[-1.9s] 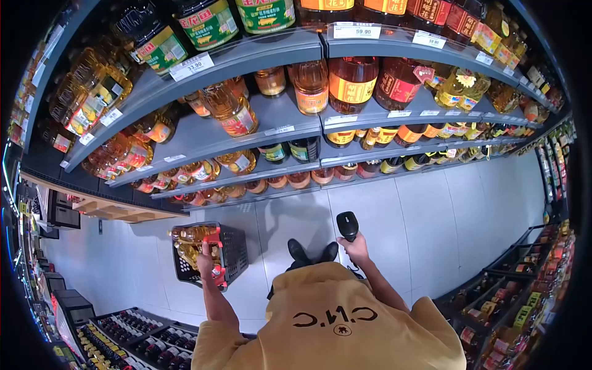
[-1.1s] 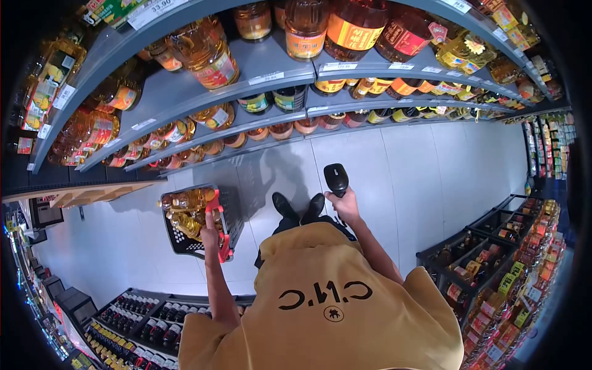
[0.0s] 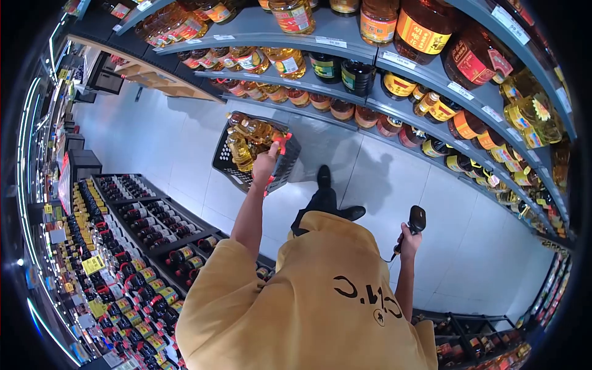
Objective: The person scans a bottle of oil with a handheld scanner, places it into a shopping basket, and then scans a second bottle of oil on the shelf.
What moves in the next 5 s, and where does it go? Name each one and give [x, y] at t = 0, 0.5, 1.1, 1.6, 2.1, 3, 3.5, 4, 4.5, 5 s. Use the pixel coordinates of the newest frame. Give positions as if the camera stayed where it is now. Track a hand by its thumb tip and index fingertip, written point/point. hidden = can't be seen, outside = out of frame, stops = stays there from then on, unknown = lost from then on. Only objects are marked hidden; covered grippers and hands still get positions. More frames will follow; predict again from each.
black handheld barcode scanner: [416, 220] [426, 205] [436, 187] [452, 207] [468, 232] [458, 211] [456, 205] [452, 209] [456, 219] [473, 240]
shopping basket with red handles: [255, 154] [270, 154] [296, 153] [319, 171] [347, 188] [340, 180] [339, 172] [342, 171] [353, 181] [361, 197]
left hand: [277, 143]/[273, 158] [298, 157]/[293, 167] [319, 164]/[314, 184] [335, 174]/[328, 192] [359, 182]/[350, 194] [367, 188]/[362, 210] [372, 184]/[365, 206] [375, 183]/[373, 193] [369, 185]/[364, 204] [369, 189]/[357, 204]
right hand: [404, 223]/[406, 225] [413, 210]/[416, 213] [425, 191]/[428, 195] [443, 213]/[446, 212] [459, 237]/[459, 238] [449, 217]/[450, 219] [445, 212]/[447, 215] [443, 214]/[447, 214] [448, 225]/[451, 224] [466, 245]/[467, 245]

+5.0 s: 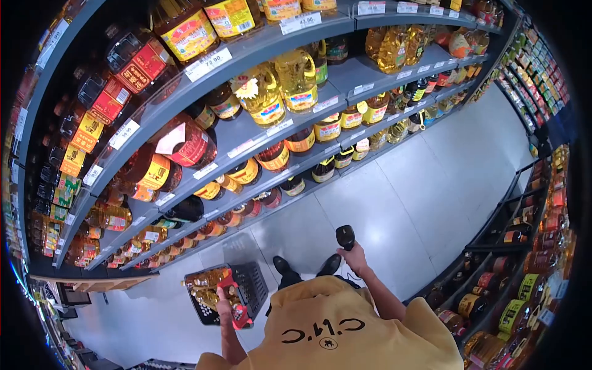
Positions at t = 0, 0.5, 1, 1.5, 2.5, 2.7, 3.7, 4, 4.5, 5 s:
black handheld barcode scanner: [345, 237] [379, 241] [372, 206] [360, 182] [402, 170] [396, 169] [372, 171] [369, 171] [364, 168] [359, 169]
shopping basket with red handles: [225, 294] [231, 293] [230, 278] [232, 263] [270, 279] [271, 278] [262, 278] [260, 277] stops
left hand: [220, 288]/[232, 298] [222, 288]/[225, 281] [236, 267]/[234, 267] [245, 245]/[242, 247] [283, 277]/[275, 269] [290, 271]/[281, 266] [296, 271]/[286, 263] stops
right hand: [339, 250]/[345, 245] [372, 252]/[376, 254] [364, 218]/[370, 216] [355, 195]/[360, 190] [400, 183]/[402, 178] [394, 182]/[396, 177] [371, 186]/[374, 180] [368, 185]/[371, 179] [363, 182]/[367, 178] [358, 184]/[362, 179]

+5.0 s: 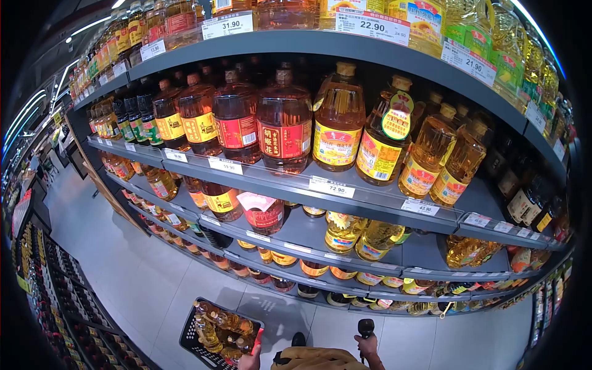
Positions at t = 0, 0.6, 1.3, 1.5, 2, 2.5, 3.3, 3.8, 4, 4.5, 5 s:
black handheld barcode scanner: [365, 327] [366, 328] [372, 329] [374, 330] [377, 331] [378, 332] [382, 333] stops
shopping basket with red handles: [220, 334] [229, 329] [235, 323] [237, 323] [239, 318] [238, 324] [237, 341] stops
left hand: [257, 352]/[253, 345] [262, 339]/[255, 334] [271, 330]/[262, 331] [272, 330]/[264, 332] [274, 330]/[265, 334] [269, 335]/[260, 342] [253, 344]/[248, 347] [257, 345]/[254, 353] [261, 345]/[258, 358] [257, 344]/[258, 350] [255, 344]/[251, 349]
right hand: [355, 337]/[361, 336] [356, 337]/[362, 335] [363, 339]/[367, 337] [364, 339]/[369, 337] [367, 339]/[371, 337] [369, 340]/[374, 338] [373, 340]/[378, 338] stops

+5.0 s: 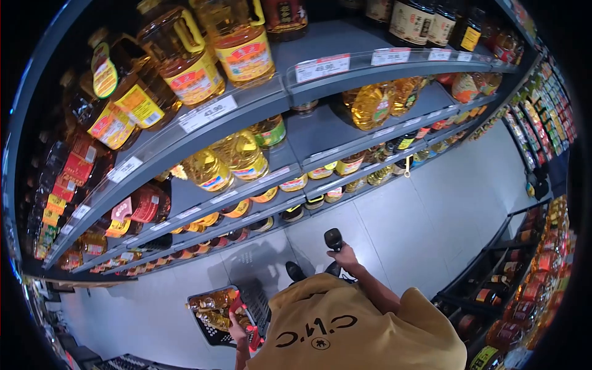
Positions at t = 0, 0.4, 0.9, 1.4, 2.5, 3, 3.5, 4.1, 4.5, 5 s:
black handheld barcode scanner: [333, 240] [337, 238] [336, 239] [336, 242] [321, 230] [307, 223] [310, 204] [335, 183] stops
left hand: [231, 313]/[237, 317] [231, 312]/[235, 313] [231, 314]/[238, 317] [232, 314]/[243, 322] [273, 240]/[261, 233] [268, 211]/[261, 203] [281, 190]/[274, 183] [287, 115]/[282, 115] [279, 106]/[284, 109] [275, 105]/[273, 107]
right hand: [328, 253]/[334, 245] [332, 251]/[337, 245] [331, 253]/[337, 247] [331, 257]/[338, 251] [314, 245]/[322, 242] [299, 238]/[307, 234] [305, 222]/[310, 213] [331, 200]/[333, 192] [334, 199]/[337, 190] [331, 195]/[334, 187]

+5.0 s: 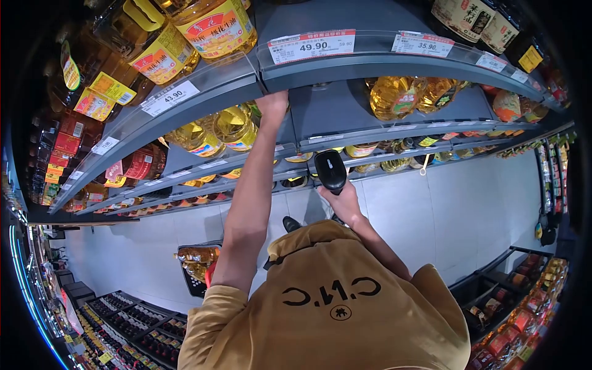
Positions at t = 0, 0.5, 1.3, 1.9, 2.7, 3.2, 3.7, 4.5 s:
black handheld barcode scanner: [330, 172] [336, 170] [349, 170] [339, 152] [311, 95] [309, 100] [302, 106] [313, 111]
oil bottle with green label and yellow cap: [254, 113] [259, 111] [312, 103] [301, 105] [288, 112] [284, 113] [288, 109] [291, 120]
left hand: [277, 75]/[276, 76] [286, 71]/[276, 66] [305, 77]/[303, 74] [299, 87]/[296, 85] [288, 99]/[288, 103] [285, 94]/[288, 92] [282, 86]/[286, 87] [281, 72]/[282, 70]
right hand: [320, 189]/[327, 180] [325, 188]/[332, 178] [339, 184]/[345, 174] [326, 169]/[331, 162] [294, 91]/[300, 91] [294, 92]/[297, 92] [295, 90]/[298, 90] [310, 82]/[312, 85]

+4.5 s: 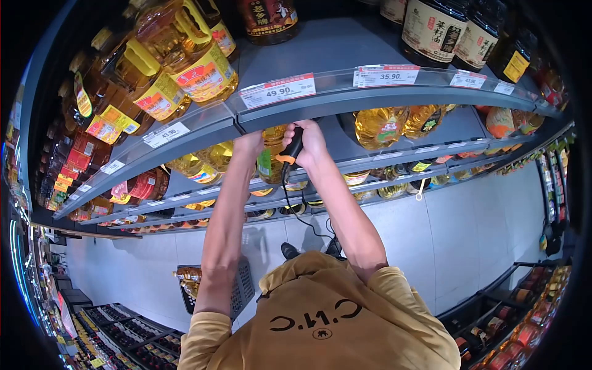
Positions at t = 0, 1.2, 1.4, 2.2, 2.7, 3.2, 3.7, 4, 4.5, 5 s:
black handheld barcode scanner: [294, 145] [275, 256] [263, 278] [281, 294] [264, 303] [252, 303] [248, 316] [250, 318] stops
oil bottle with green label and yellow cap: [272, 154] [240, 256] [232, 278] [248, 297] [228, 300] [217, 290] [218, 275] [223, 271] stops
left hand: [264, 109]/[266, 107] [238, 247]/[243, 250] [230, 270]/[236, 271] [233, 288]/[241, 289] [205, 284]/[214, 283] [201, 269]/[208, 268] [199, 255]/[205, 252] [203, 249]/[209, 245] [207, 248]/[211, 244] [210, 248]/[215, 245]
right hand: [292, 118]/[293, 121] [266, 260]/[267, 256] [254, 280]/[256, 277] [269, 301]/[272, 296] [251, 310]/[257, 301] [240, 312]/[246, 308] [243, 329]/[250, 316] [245, 331]/[254, 319] stops

